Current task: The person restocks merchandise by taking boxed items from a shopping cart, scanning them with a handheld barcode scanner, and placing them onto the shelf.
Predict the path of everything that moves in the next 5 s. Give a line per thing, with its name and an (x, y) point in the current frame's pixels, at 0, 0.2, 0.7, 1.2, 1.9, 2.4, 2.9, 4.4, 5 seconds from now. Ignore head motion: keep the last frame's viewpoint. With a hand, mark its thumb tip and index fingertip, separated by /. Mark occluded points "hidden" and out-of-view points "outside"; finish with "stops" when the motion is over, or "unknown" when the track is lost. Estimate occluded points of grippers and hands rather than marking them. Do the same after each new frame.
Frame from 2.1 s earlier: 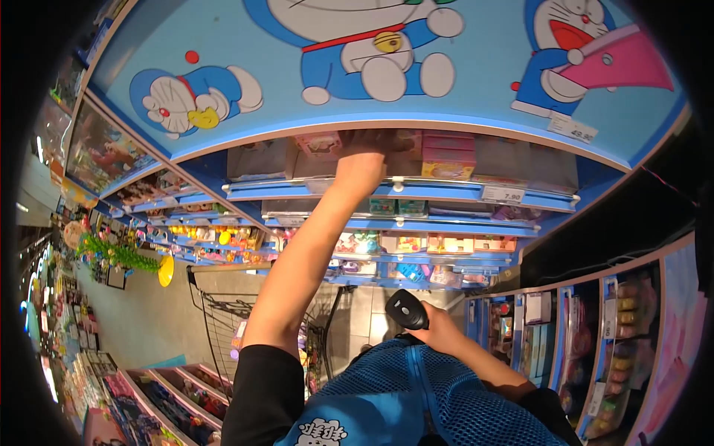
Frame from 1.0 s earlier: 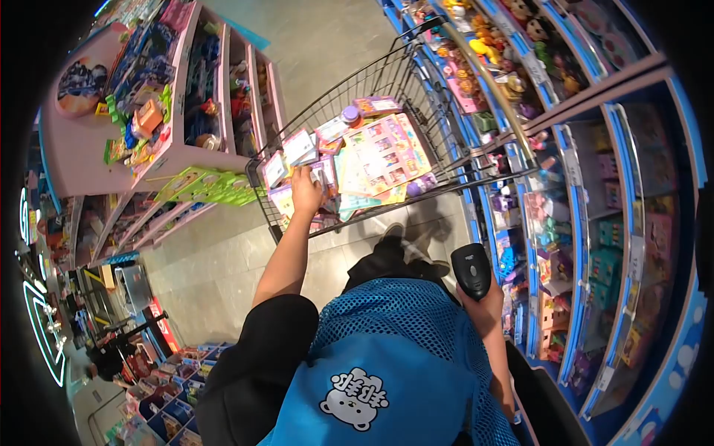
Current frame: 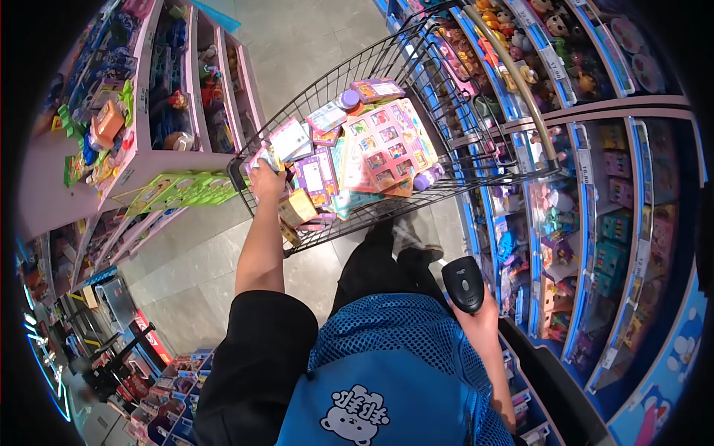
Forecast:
black handheld barcode scanner: (464, 284) (453, 281) (451, 285) (501, 311) (529, 327) (527, 330) (522, 332) (555, 336) (553, 337)
pink and pale blue toy box: (263, 159) (265, 162) (362, 187) (471, 234) (503, 303) (511, 288) (510, 284) (535, 322) (537, 329)
left hand: (283, 174)/(262, 163) (273, 170)/(260, 167) (335, 193)/(345, 176) (449, 239)/(451, 215) (497, 294)/(507, 290) (506, 295)/(515, 260) (497, 295)/(513, 279) (541, 336)/(544, 317) (548, 345)/(554, 327)
right hand: (452, 299)/(464, 278) (443, 298)/(453, 277) (446, 306)/(454, 283) (490, 327)/(503, 307) (516, 341)/(532, 322) (515, 343)/(530, 325) (510, 347)/(525, 331) (542, 343)/(550, 332) (540, 344)/(550, 332)

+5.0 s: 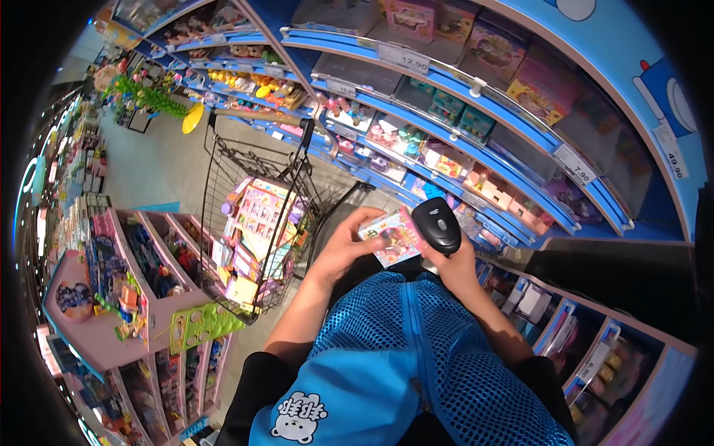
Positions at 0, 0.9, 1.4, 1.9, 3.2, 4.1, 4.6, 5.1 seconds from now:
black handheld barcode scanner: (437, 226) (419, 184) (413, 198) (425, 209) (407, 250) (287, 280) (267, 274) (259, 275)
pink and pale blue toy box: (394, 236) (344, 99) (489, 46) (501, 56) (490, 54) stops
left hand: (385, 241)/(386, 219) (338, 107)/(339, 87) (471, 50)/(482, 31) (485, 48)/(499, 30) (276, 239)/(274, 227) (245, 293)/(241, 288) (246, 287)/(242, 280) (235, 289)/(228, 281)
right hand: (422, 247)/(429, 225) (397, 197)/(418, 177) (395, 206)/(415, 195) (407, 217)/(426, 206) (406, 268)/(408, 248) (300, 292)/(285, 275) (275, 288)/(266, 270) (269, 287)/(259, 272)

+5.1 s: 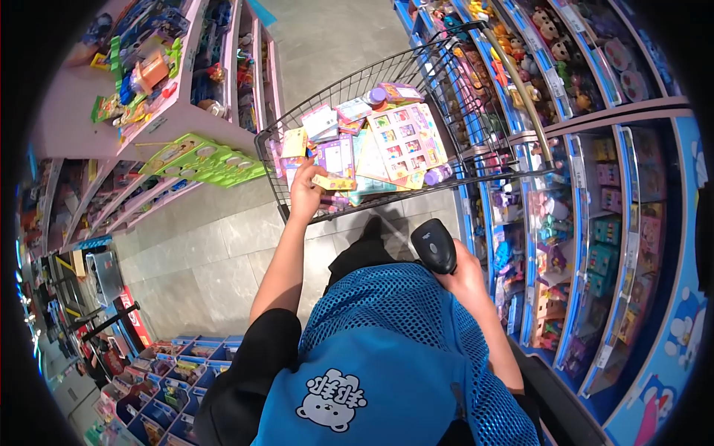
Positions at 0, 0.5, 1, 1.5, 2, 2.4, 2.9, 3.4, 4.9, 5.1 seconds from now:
black handheld barcode scanner: (434, 245) (472, 227) (516, 245) (514, 264) (522, 269) (532, 273) (543, 287) (551, 304) (533, 333) (532, 330)
yellow toy box: (332, 182) (439, 235) (499, 248) (503, 256) (509, 274) (527, 289) (545, 308) (552, 318) (643, 315) (644, 305)
left hand: (322, 188)/(325, 174) (408, 232)/(422, 223) (465, 233)/(480, 211) (474, 244)/(482, 215) (488, 258)/(489, 251) (508, 278)/(510, 276) (524, 290)/(545, 279) (533, 304)/(549, 292) (640, 297)/(643, 282) (640, 288)/(643, 270)
right hand: (435, 269)/(439, 245) (455, 247)/(461, 231) (496, 259)/(501, 244) (495, 276)/(505, 260) (507, 277)/(510, 264) (519, 281)/(524, 265) (530, 298)/(537, 279) (540, 311)/(543, 297) (523, 343)/(531, 333) (522, 341)/(530, 329)

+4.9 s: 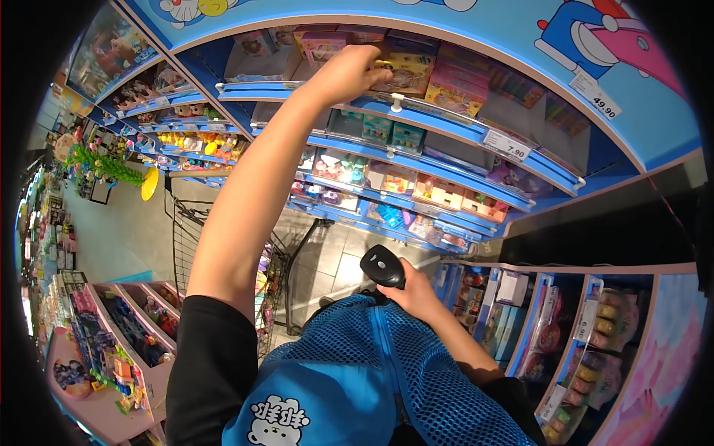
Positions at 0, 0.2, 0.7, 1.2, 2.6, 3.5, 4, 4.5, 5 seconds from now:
black handheld barcode scanner: (383, 268) (378, 267) (380, 267) (379, 267) (263, 327) (251, 323) (236, 327) (230, 317) (233, 319)
purple and pink toy box: (223, 346) (223, 346) (223, 346) (223, 346) (223, 346) (209, 344) (201, 326) (207, 324) (205, 332)
left hand: (391, 76)/(371, 68) (385, 72)/(365, 66) (379, 74)/(371, 67) (386, 82)/(376, 78) (229, 359)/(224, 356) (211, 339)/(210, 342) (206, 341)/(200, 333) (204, 326)/(198, 324) (199, 328)/(197, 327)
right hand: (378, 290)/(386, 267) (375, 289)/(382, 265) (377, 288)/(386, 266) (376, 287)/(385, 266) (273, 340)/(263, 322) (259, 337)/(251, 318) (245, 341)/(234, 324) (237, 334)/(227, 313) (241, 335)/(230, 317)

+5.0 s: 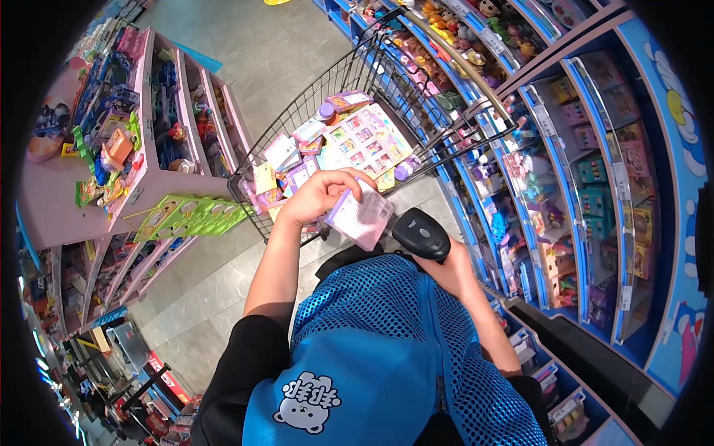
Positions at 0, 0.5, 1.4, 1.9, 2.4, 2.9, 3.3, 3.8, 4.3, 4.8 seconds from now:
black handheld barcode scanner: (422, 235) (435, 239) (525, 264) (541, 285) (550, 280) (555, 263) (549, 258) stops
purple and pink toy box: (360, 215) (374, 204) (514, 186) (597, 225) (650, 197) (636, 187) (634, 181) stops
left hand: (355, 202)/(358, 201) (364, 193)/(374, 186) (504, 190)/(508, 167) (595, 226)/(607, 214) (650, 200)/(660, 195) (638, 183)/(641, 174) (638, 174)/(650, 179) (643, 174)/(653, 175) (641, 178)/(650, 174) (640, 170)/(649, 169)
right hand: (415, 257)/(419, 229) (427, 260)/(432, 235) (516, 283)/(527, 258) (533, 300)/(542, 279) (543, 290)/(549, 277) (548, 271)/(554, 260) (542, 266)/(549, 255) unknown

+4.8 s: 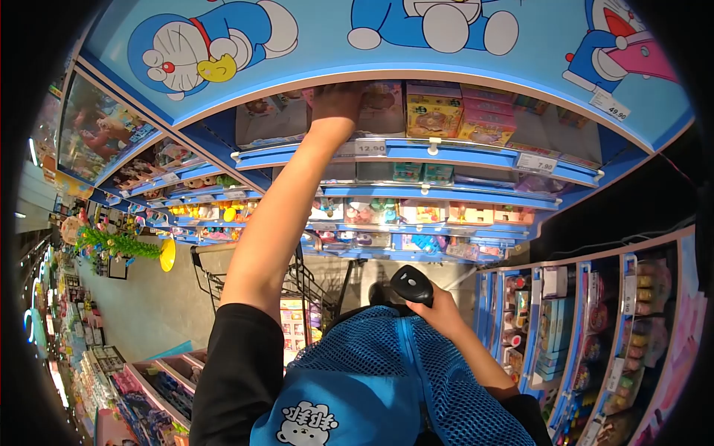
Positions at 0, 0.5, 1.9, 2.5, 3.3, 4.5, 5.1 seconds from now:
black handheld barcode scanner: (413, 285) (419, 285) (418, 303) (374, 319) (334, 336) (356, 340) (347, 333)
white-backed toy box with pink edge: hidden hidden hidden hidden (253, 374) (284, 350) (282, 334)
left hand: (363, 95)/(364, 75) (371, 100)/(360, 81) (295, 313)/(285, 303) (306, 380)/(302, 381) (258, 363)/(252, 381) (289, 350)/(267, 352) (277, 343)/(268, 332)
right hand: (408, 303)/(414, 285) (415, 303)/(421, 283) (424, 320)/(419, 299) (384, 331)/(376, 316) (347, 343)/(331, 332) (369, 347)/(357, 332) (357, 348)/(346, 333)

